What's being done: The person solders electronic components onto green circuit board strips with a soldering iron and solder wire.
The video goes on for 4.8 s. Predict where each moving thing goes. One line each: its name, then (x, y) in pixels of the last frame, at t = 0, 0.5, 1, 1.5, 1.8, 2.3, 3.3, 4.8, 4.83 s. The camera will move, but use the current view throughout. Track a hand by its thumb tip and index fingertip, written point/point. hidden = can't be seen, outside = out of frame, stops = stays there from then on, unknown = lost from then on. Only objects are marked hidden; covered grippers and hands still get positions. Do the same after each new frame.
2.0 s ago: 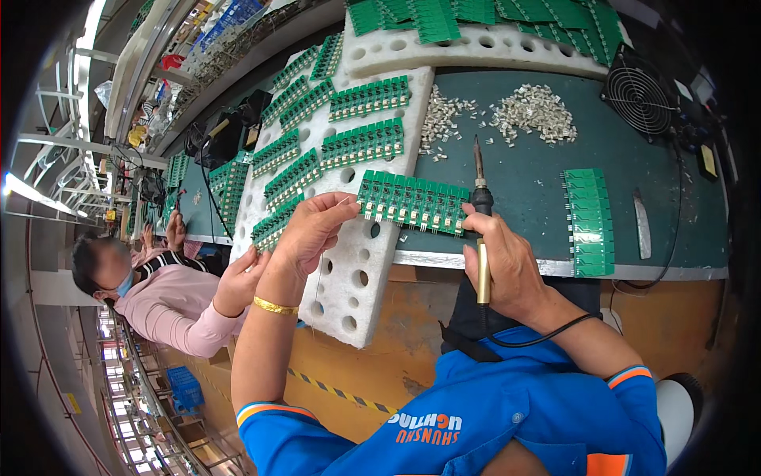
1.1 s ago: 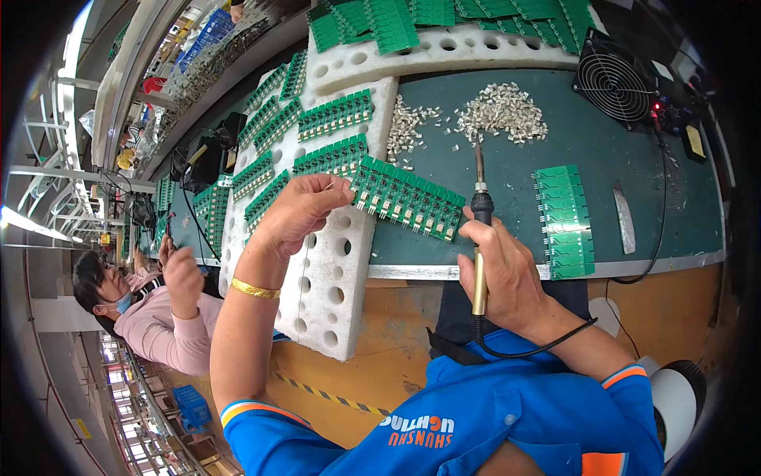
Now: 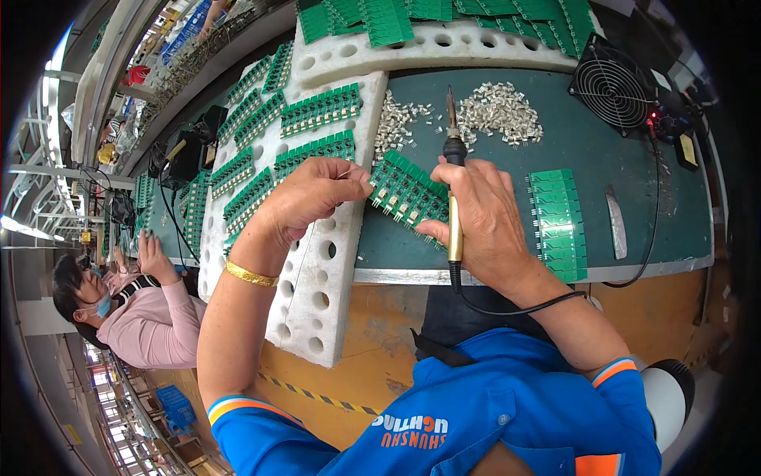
soldering iron with gold handle: (455, 173) (451, 174) (451, 169) (440, 170) (490, 167) (556, 186) (586, 201) (614, 199) (614, 199)
green circuit board strip: (416, 196) (416, 195) (414, 195) (413, 193) (423, 200) (442, 185) (461, 173) (463, 146) (463, 147)
thin solder wire: (348, 173) (349, 172) (348, 172) (350, 172) (352, 167) (357, 149) hidden hidden hidden
left hand: (370, 188)/(368, 186) (370, 188)/(369, 185) (370, 188)/(369, 186) (372, 189)/(371, 185) (372, 186)/(371, 182) (378, 166)/(378, 163) (394, 143)/(388, 140) (425, 113)/(422, 115) (425, 113)/(422, 114)
right hand: (426, 227)/(437, 176) (429, 226)/(433, 177) (428, 218)/(432, 173) (422, 218)/(422, 173) (457, 215)/(470, 171) (512, 231)/(539, 191) (539, 238)/(569, 202) (565, 232)/(598, 203) (565, 232)/(598, 203)

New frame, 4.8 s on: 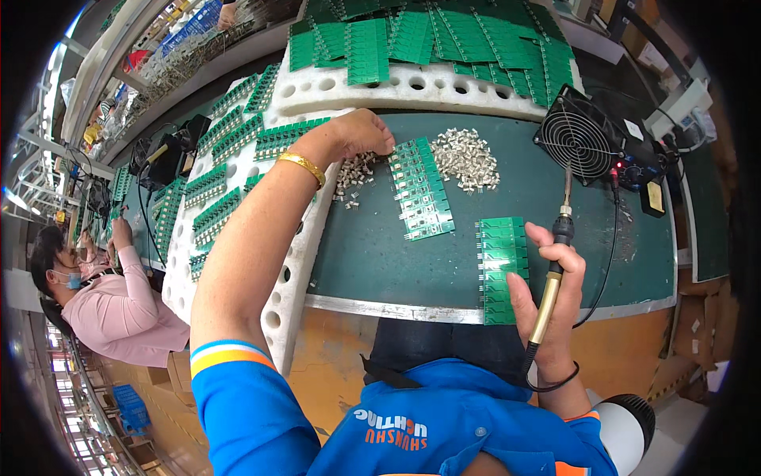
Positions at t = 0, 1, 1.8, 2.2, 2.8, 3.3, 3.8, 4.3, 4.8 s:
soldering iron with gold handle: (560, 248) (555, 252) (526, 263) (529, 265) (529, 266) (561, 286) (555, 282) (521, 283) (490, 289)
green circuit board strip: (201, 262) (201, 262) (218, 253) (217, 254) (194, 261) (322, 289) (383, 293) (387, 284) (390, 280)
thin solder wire: hidden (231, 294) hidden hidden hidden hidden (257, 369) (303, 356) (309, 357)
left hand: (391, 151)/(389, 151) (255, 168)/(261, 161) (201, 263)/(197, 270) (198, 266)/(194, 270) (164, 270)/(159, 270) (263, 291)/(254, 286) (363, 334)/(370, 331) (392, 337)/(397, 330) (398, 338)/(398, 326)
right hand: (509, 276)/(543, 251) (509, 283)/(534, 255) (483, 298)/(502, 268) (483, 299)/(506, 269) (479, 302)/(508, 274) (509, 313)/(542, 291) (507, 310)/(539, 285) (478, 318)/(501, 292) (452, 327)/(468, 301)

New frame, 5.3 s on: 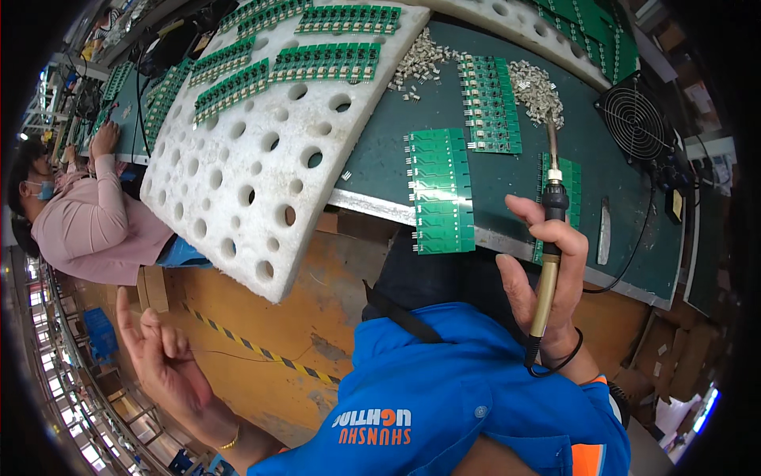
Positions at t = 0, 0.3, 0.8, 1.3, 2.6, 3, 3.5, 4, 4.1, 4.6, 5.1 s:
soldering iron with gold handle: (554, 223) (513, 268) (504, 228) (513, 176) (489, 190) (486, 193) (475, 197) (473, 196) (472, 196) (467, 203) (462, 208)
thin solder wire: (220, 352) (290, 339) (460, 287) (385, 179) (397, 167) stops
left hand: (153, 323)/(124, 290) (412, 307)/(408, 252) (439, 294)/(444, 277) (374, 201)/(373, 203) (383, 178)/(386, 173) stops
right hand: (496, 258)/(532, 230) (456, 312)/(491, 291) (463, 270)/(485, 259) (525, 198)/(513, 165) (473, 188)/(471, 171) (470, 191)/(468, 175) (462, 201)/(462, 181) (457, 204)/(464, 179) (457, 205)/(463, 180) (447, 214)/(459, 185) (437, 225)/(453, 191)

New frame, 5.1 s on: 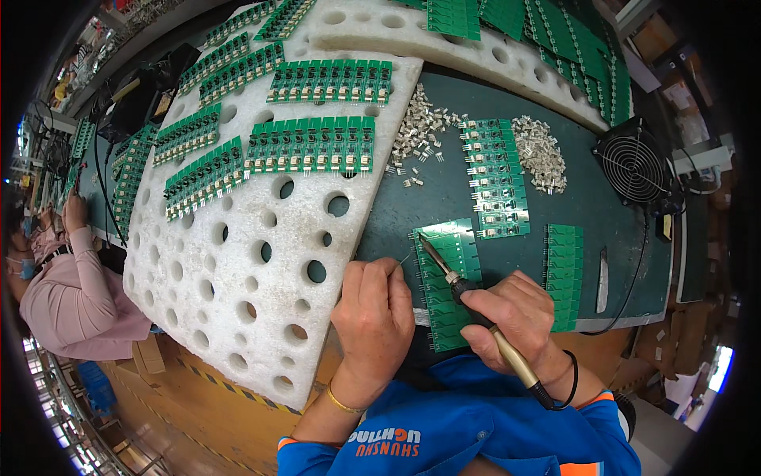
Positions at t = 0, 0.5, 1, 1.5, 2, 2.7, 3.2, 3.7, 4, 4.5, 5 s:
soldering iron with gold handle: (478, 311) (476, 312) (481, 315) (485, 310) (482, 312) (483, 311) (486, 307) (486, 305) (490, 303) (494, 302) (488, 306)
right hand: (454, 330)/(469, 294) (453, 334)/(467, 300) (460, 334)/(473, 302) (469, 322)/(479, 294) (468, 322)/(475, 298) (470, 318)/(475, 297) (474, 315)/(479, 294) (474, 314)/(479, 293) (479, 310)/(483, 291) (483, 308)/(485, 289) (475, 315)/(482, 292)

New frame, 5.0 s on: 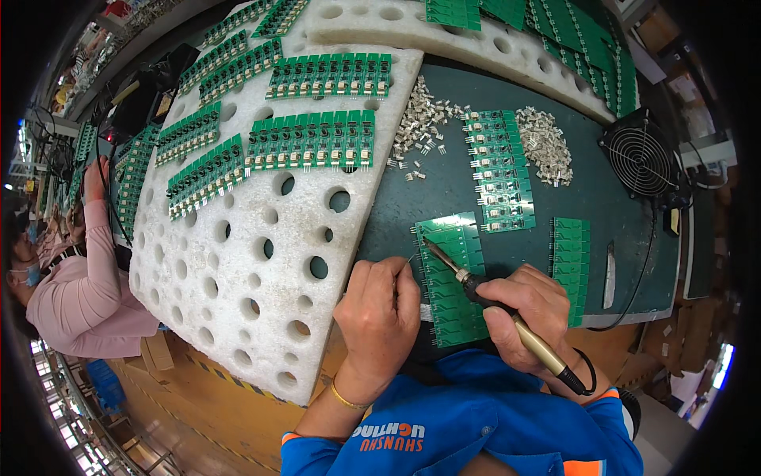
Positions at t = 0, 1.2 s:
right hand: (479, 311)/(485, 288) (463, 335)/(478, 300)

